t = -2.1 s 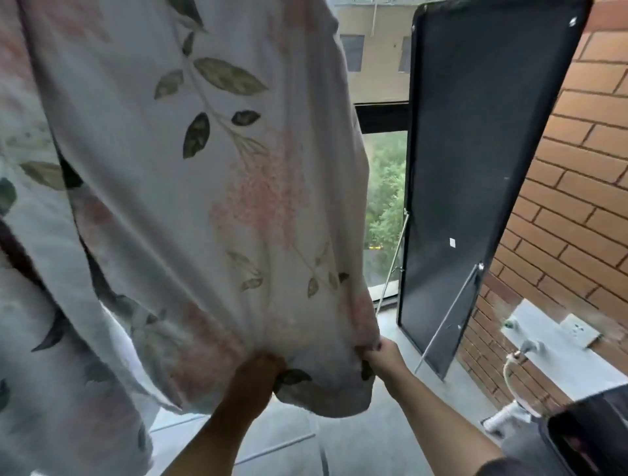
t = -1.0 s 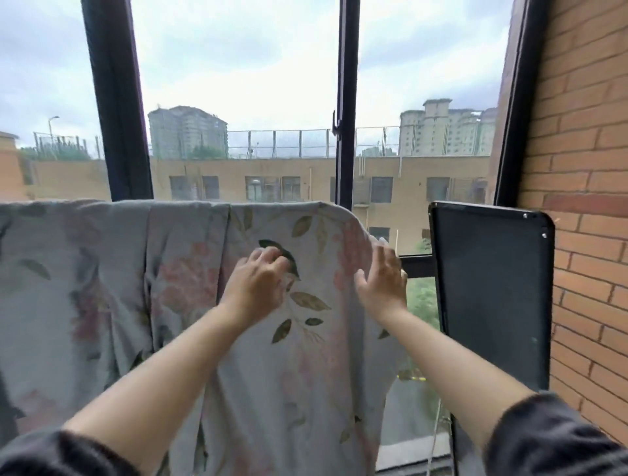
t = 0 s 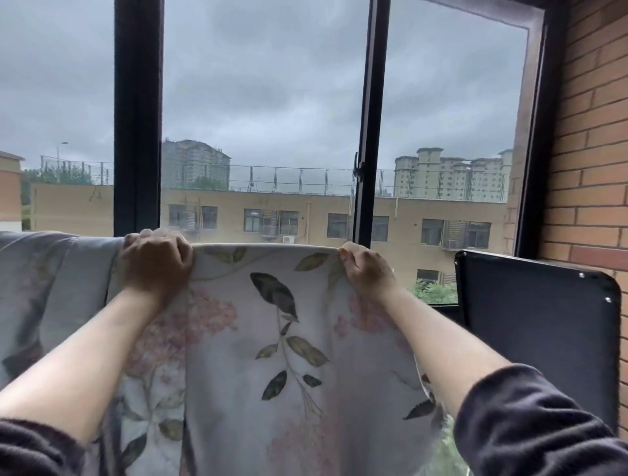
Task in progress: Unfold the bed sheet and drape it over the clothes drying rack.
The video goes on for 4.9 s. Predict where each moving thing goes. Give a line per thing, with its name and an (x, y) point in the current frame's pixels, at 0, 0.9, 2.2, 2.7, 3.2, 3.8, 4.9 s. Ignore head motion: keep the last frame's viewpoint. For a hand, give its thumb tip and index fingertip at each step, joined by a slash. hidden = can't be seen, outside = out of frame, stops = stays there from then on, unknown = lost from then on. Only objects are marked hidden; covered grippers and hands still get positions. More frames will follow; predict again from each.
floral bed sheet: (226, 358) (323, 370) (346, 385) (396, 369) (358, 368) (233, 366) (122, 360)
left hand: (179, 242)/(172, 260) (369, 266)/(357, 257) (376, 261)/(354, 257) (391, 240)/(382, 247) (348, 253)/(332, 258) (228, 254)/(222, 261) (22, 200)/(40, 203)
right hand: (342, 248)/(343, 263) (465, 352)/(458, 356) (544, 376)/(550, 362) (583, 306)/(583, 302) (514, 316)/(507, 312) (348, 243)/(350, 260) (239, 237)/(249, 258)

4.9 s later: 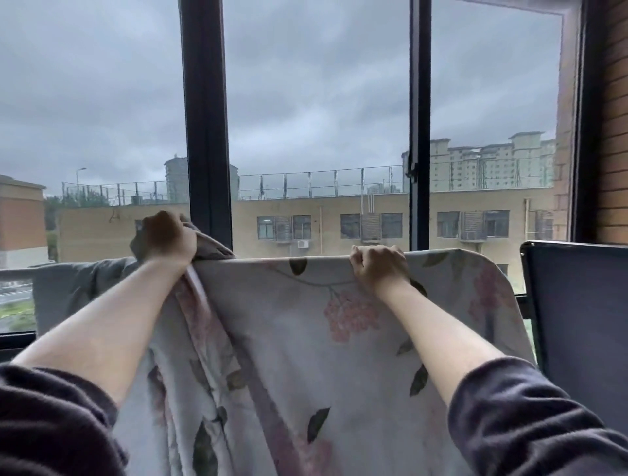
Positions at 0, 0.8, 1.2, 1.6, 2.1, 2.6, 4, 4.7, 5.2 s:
floral bed sheet: (275, 363) (277, 364) (295, 362) (295, 366) (223, 357) (219, 365) (139, 383) (103, 392) (106, 388)
left hand: (178, 229)/(187, 229) (197, 272)/(196, 272) (191, 275)/(196, 265) (200, 276)/(199, 272) (94, 240)/(98, 238) (174, 260)/(176, 268) (9, 251)/(12, 258) outside outside
right hand: (355, 245)/(358, 264) (328, 251)/(335, 273) (333, 252)/(338, 270) (273, 247)/(282, 258) (235, 253)/(243, 272) (238, 257)/(258, 264) (115, 259)/(137, 265) (126, 270)/(151, 266) (161, 292)/(167, 286)

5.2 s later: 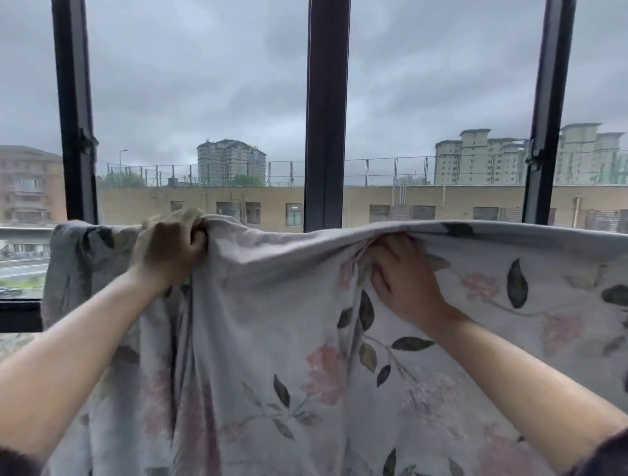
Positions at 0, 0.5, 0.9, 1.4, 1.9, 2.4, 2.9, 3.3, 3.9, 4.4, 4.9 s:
floral bed sheet: (334, 353) (331, 358) (338, 357) (327, 392) (314, 403) (254, 382) (167, 374) (114, 339) (94, 282) (101, 317) (80, 345)
left hand: (203, 234)/(202, 226) (226, 247)/(211, 232) (183, 201)/(178, 211) (188, 211)/(171, 222) (192, 227)/(185, 234) (151, 240)/(177, 224) (39, 295)/(28, 317) outside (4, 150)/outside (54, 215)/(61, 218) outside
right hand: (376, 265)/(372, 260) (395, 250)/(392, 238) (417, 209)/(413, 217) (388, 231)/(387, 232) (319, 252)/(326, 238) (206, 236)/(223, 237) (129, 237)/(141, 222) (62, 197)/(65, 212) (129, 170)/(133, 182) (14, 216)/(52, 241) (3, 221)/(42, 241)

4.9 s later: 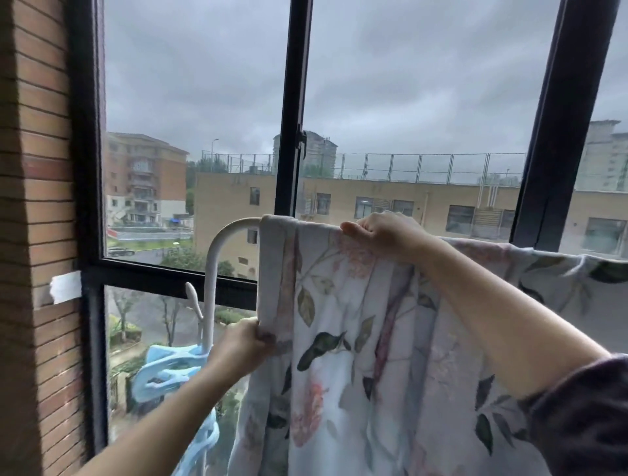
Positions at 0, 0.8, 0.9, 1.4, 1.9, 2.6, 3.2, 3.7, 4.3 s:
floral bed sheet: (412, 358) (292, 256) (292, 262) (324, 315) (322, 332) (246, 313) (285, 340) (287, 390) (272, 401)
left hand: (278, 336)/(269, 337) (191, 91)/(198, 88) (200, 119)/(205, 113) (234, 264)/(242, 262) (186, 308)/(186, 283) (83, 211)/(86, 216) (155, 313)/(155, 315) (133, 422)/(125, 437) (103, 433)/(129, 443)
right hand: (341, 222)/(349, 242) (288, 119)/(277, 126) (287, 150)/(285, 150) (285, 239)/(288, 243) (236, 222)/(240, 211) (208, 201)/(208, 206) (178, 240)/(195, 244) (140, 328)/(172, 321) (151, 312)/(149, 317)

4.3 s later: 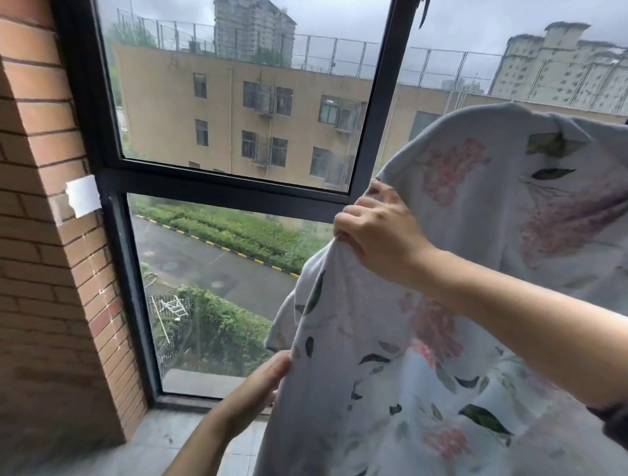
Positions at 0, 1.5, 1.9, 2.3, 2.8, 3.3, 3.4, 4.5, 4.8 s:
floral bed sheet: (451, 314) (485, 295) (470, 218) (506, 281) (539, 319) (554, 342) (554, 342) (554, 342) outside
left hand: (295, 355)/(311, 359) (343, 132)/(342, 148) outside/(382, 10) unknown
right hand: (344, 230)/(344, 237) (546, 109)/(539, 128) outside (610, 82)/(591, 121) (578, 338)/(559, 301) outside outside outside outside

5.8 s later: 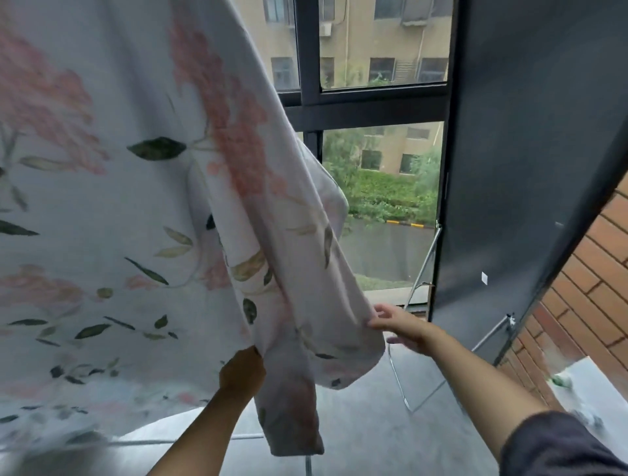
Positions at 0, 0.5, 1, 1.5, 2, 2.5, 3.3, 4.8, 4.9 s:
floral bed sheet: (167, 236) (135, 214) (211, 224) (215, 230) (143, 231) (150, 225) (155, 215) outside outside
left hand: (254, 358)/(252, 359) (255, 225)/(237, 230) (207, 70)/(163, 4) outside outside outside outside outside outside
right hand: (362, 323)/(360, 314) (325, 249)/(301, 250) (451, 67)/(420, 71) (504, 17)/(443, 50) (308, 178)/(310, 142) (324, 221)/(328, 225) (368, 322)/(364, 329) outside/(26, 359) outside

